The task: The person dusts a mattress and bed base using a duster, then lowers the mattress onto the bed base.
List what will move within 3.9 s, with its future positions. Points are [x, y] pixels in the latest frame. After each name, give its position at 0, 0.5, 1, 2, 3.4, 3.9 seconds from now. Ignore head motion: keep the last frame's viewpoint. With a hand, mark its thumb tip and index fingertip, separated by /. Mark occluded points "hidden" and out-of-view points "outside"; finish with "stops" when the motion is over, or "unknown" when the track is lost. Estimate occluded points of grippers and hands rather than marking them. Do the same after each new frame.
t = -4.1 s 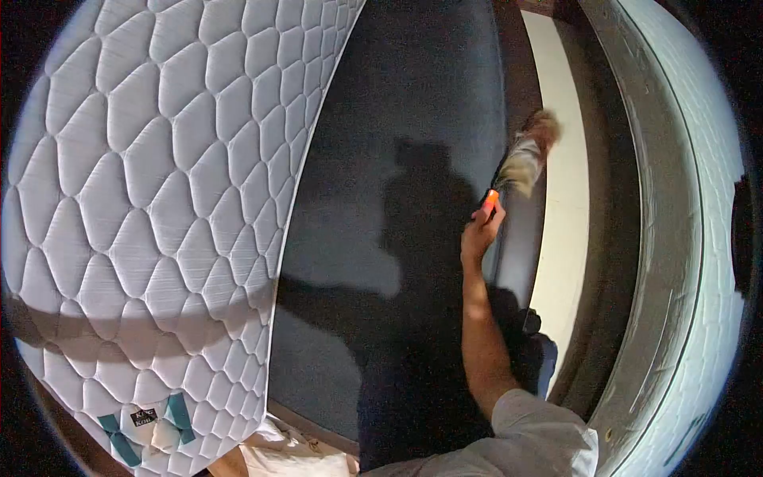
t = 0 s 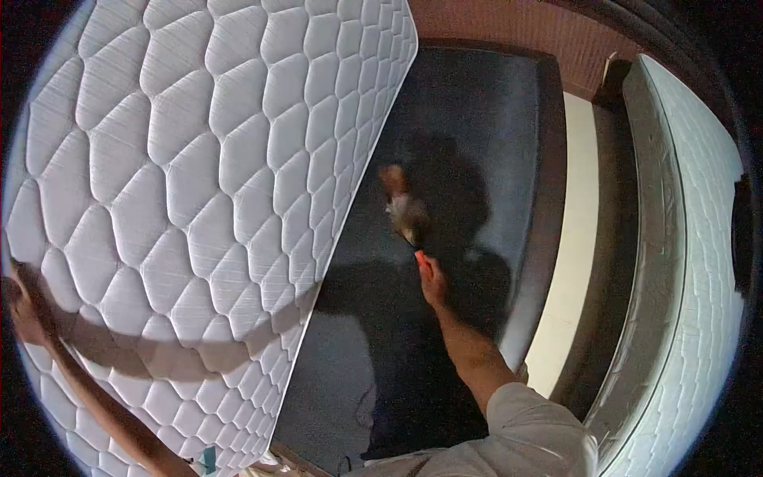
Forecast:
feather duster with orange handle: [408, 217] [406, 200] [394, 208] [527, 200] [439, 176] [410, 160]
white quilted mattress: [191, 203] [215, 223] [236, 166] [225, 167] [202, 181] [207, 176]
right hand: [419, 266]/[420, 257] [418, 243]/[422, 239] [425, 244]/[426, 244] [530, 252]/[532, 247] [456, 218]/[457, 208] [436, 187]/[434, 181]

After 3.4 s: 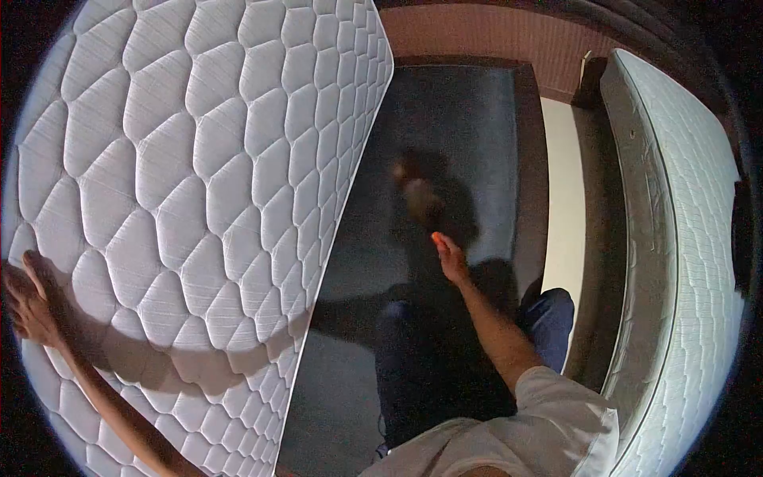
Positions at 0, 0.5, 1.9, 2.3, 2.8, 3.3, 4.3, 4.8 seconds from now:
feather duster with orange handle: [421, 200] [391, 187] [520, 165] [511, 155] [446, 139] [403, 141] [475, 111] [532, 107]
white quilted mattress: [191, 221] [195, 215] [207, 200] [221, 197] [223, 155] [222, 165] [260, 83] [266, 72]
right hand: [440, 241]/[440, 230] [419, 211]/[416, 205] [525, 201]/[531, 195] [502, 189]/[503, 182] [460, 169]/[454, 169] [434, 149]/[430, 151] [473, 138]/[472, 139] [522, 134]/[524, 133]

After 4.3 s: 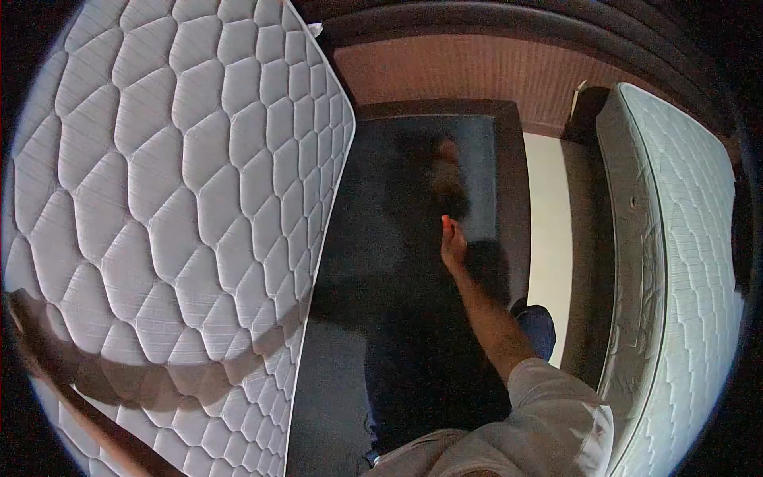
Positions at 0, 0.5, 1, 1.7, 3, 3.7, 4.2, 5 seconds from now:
feather duster with orange handle: [447, 186] [516, 178] [490, 175] [383, 168] [401, 118] [545, 165] [595, 238] [660, 304]
white quilted mattress: [179, 244] [180, 232] [185, 231] [190, 229] [204, 226] [201, 223] [60, 239] hidden
right hand: [444, 224]/[444, 220] [502, 216]/[505, 210] [497, 219]/[500, 211] [407, 190]/[408, 186] [425, 143]/[425, 139] [523, 173]/[527, 176] [586, 295]/[571, 303] [615, 406]/[612, 400]

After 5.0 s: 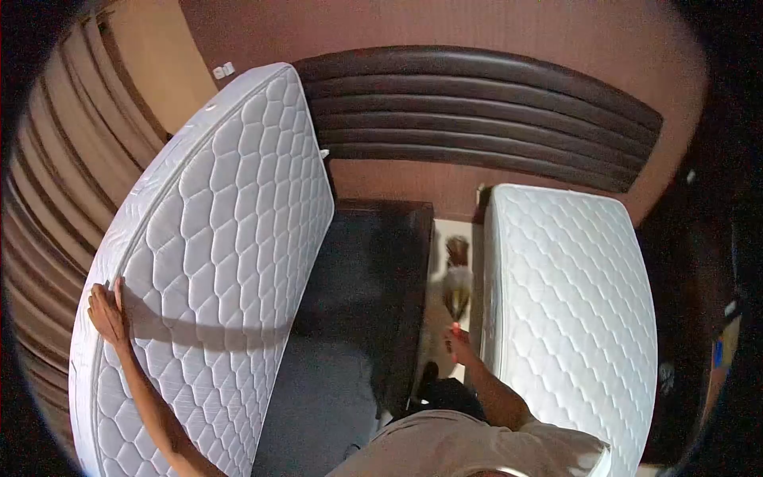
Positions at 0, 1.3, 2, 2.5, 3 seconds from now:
feather duster with orange handle: [457, 290] [447, 238] [448, 271] [439, 279] [438, 330]
white quilted mattress: [209, 280] [296, 291] [313, 306] [307, 308] [295, 306]
left hand: [114, 283]/[101, 290] [329, 404]/[316, 389] [268, 464]/[268, 468] [284, 471]/[284, 474] [298, 433]/[302, 433]
right hand: [445, 333]/[445, 332] [426, 285]/[401, 296] [427, 319]/[426, 327] [411, 322]/[412, 326] [430, 365]/[428, 368]

